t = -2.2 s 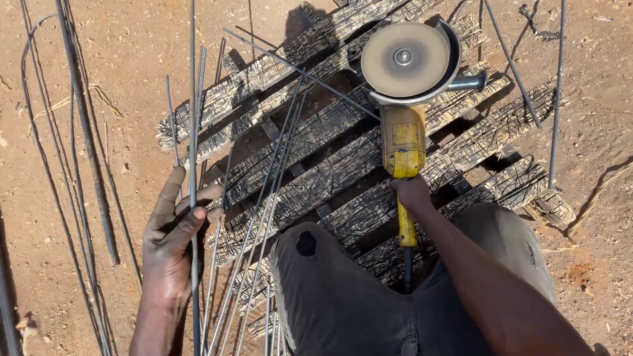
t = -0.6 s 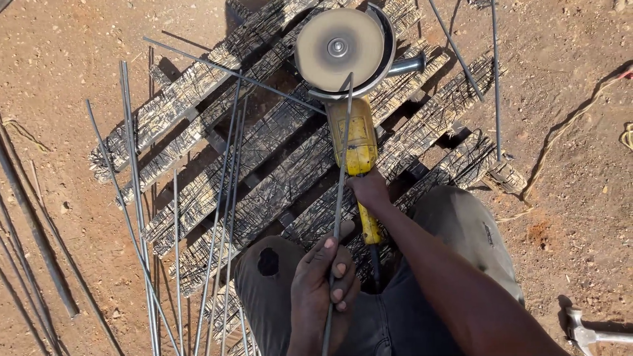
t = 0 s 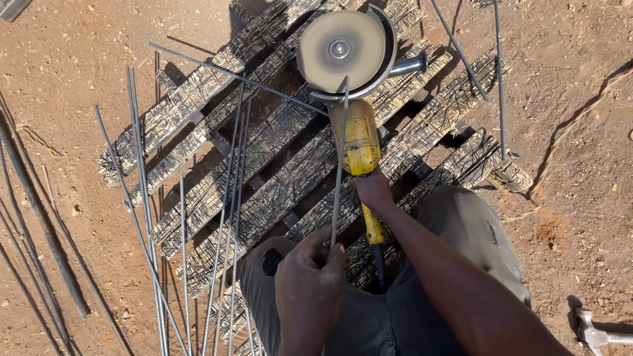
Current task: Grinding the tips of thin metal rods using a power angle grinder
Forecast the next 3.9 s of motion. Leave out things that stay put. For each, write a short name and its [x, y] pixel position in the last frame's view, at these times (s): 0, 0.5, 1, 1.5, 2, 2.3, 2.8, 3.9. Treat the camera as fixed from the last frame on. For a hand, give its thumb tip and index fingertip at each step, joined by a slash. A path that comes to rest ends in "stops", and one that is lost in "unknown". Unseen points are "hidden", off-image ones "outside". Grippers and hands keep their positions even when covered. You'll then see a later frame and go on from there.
thin metal rod: [336, 208] [332, 207] [334, 216] [342, 216] [337, 217] [337, 217] [288, 239] hidden
left hand: [341, 245]/[339, 232] [332, 242]/[336, 246] [339, 244]/[340, 250] [334, 242]/[357, 241] [328, 242]/[350, 238] [329, 243]/[350, 244] [282, 249]/[299, 250] [176, 303]/[157, 299]

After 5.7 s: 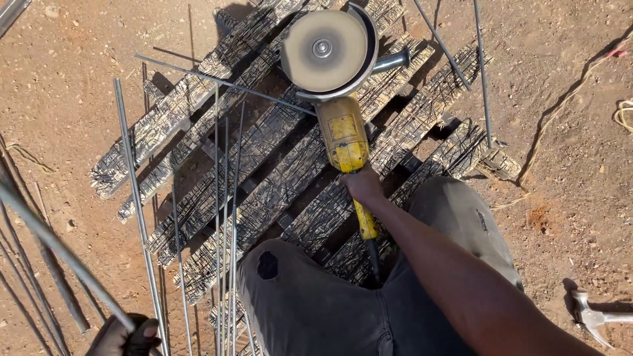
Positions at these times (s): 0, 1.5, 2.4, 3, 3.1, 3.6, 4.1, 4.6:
thin metal rod: hidden [315, 201] [321, 197] [320, 207] [315, 208] [323, 211] [272, 238] [231, 296]

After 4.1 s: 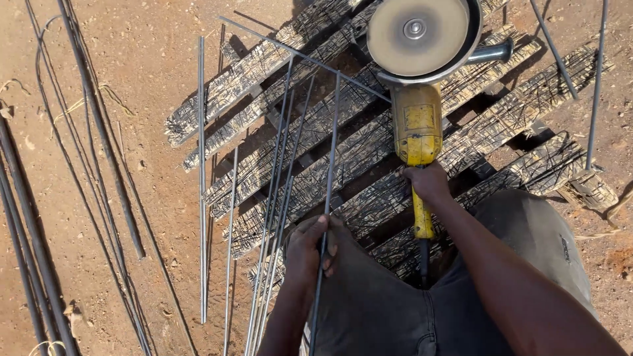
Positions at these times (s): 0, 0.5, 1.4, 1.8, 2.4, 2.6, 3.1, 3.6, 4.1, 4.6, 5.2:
thin metal rod: [326, 216] [270, 261] hidden hidden hidden hidden hidden hidden hidden hidden hidden
thin metal rod: [202, 181] [202, 181] [202, 151] [222, 155] [302, 168] [361, 177] [397, 196] [389, 167] [389, 186] [393, 196] [394, 201]
left hand: [322, 217]/[340, 226] [262, 305]/[266, 304] [198, 223]/[196, 224] unknown

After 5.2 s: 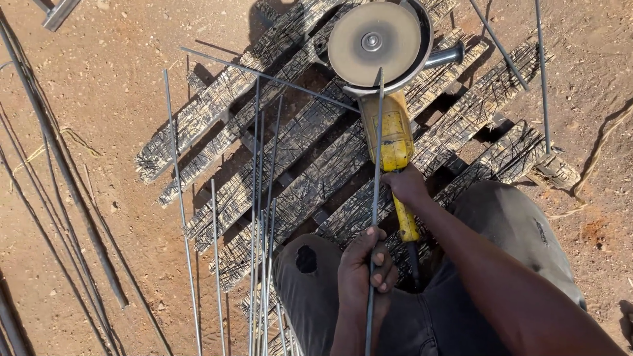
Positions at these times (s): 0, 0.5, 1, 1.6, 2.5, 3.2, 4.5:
thin metal rod: [375, 213] [316, 228] [256, 293] hidden hidden hidden hidden
thin metal rod: [183, 213] [183, 213] [183, 213] [181, 210] [154, 202] [364, 198] [391, 202]
left hand: [367, 234]/[381, 231] [316, 254]/[329, 258] [240, 320]/[248, 325] [196, 266]/[198, 266] [194, 341]/[214, 347] [354, 265]/[378, 250] [382, 277]/[374, 255]

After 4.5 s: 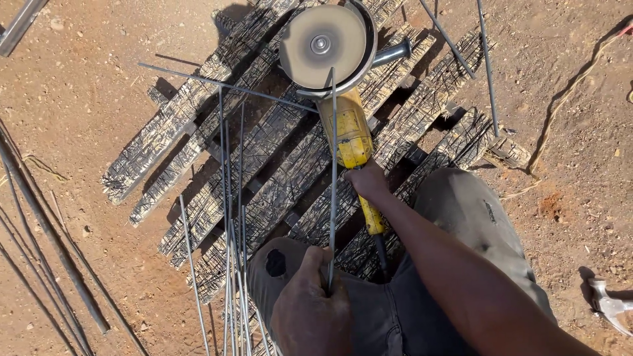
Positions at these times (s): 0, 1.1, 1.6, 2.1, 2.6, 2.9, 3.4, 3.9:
yellow angle grinder: [345, 119] [346, 119] [346, 121] [344, 118] [342, 119] [338, 125] stops
thin metal rod: [333, 203] [330, 217] [268, 251] [219, 327] hidden hidden hidden hidden
bunch of thin metal rods: [237, 267] [237, 267] [237, 267] [237, 267] [245, 305] [248, 299] [245, 300] [218, 302]
left hand: [343, 274]/[334, 254] [326, 272]/[353, 262] [280, 286]/[302, 268] outside/[253, 355] outside [272, 350]/outside [244, 354]/[235, 347] [217, 348]/[216, 339]
right hand: [345, 176]/[354, 161] [346, 178]/[354, 163] [345, 180]/[351, 168] [348, 176]/[351, 171] [352, 178]/[359, 173] [348, 181]/[365, 171] [347, 188]/[364, 175] [368, 181]/[387, 169]

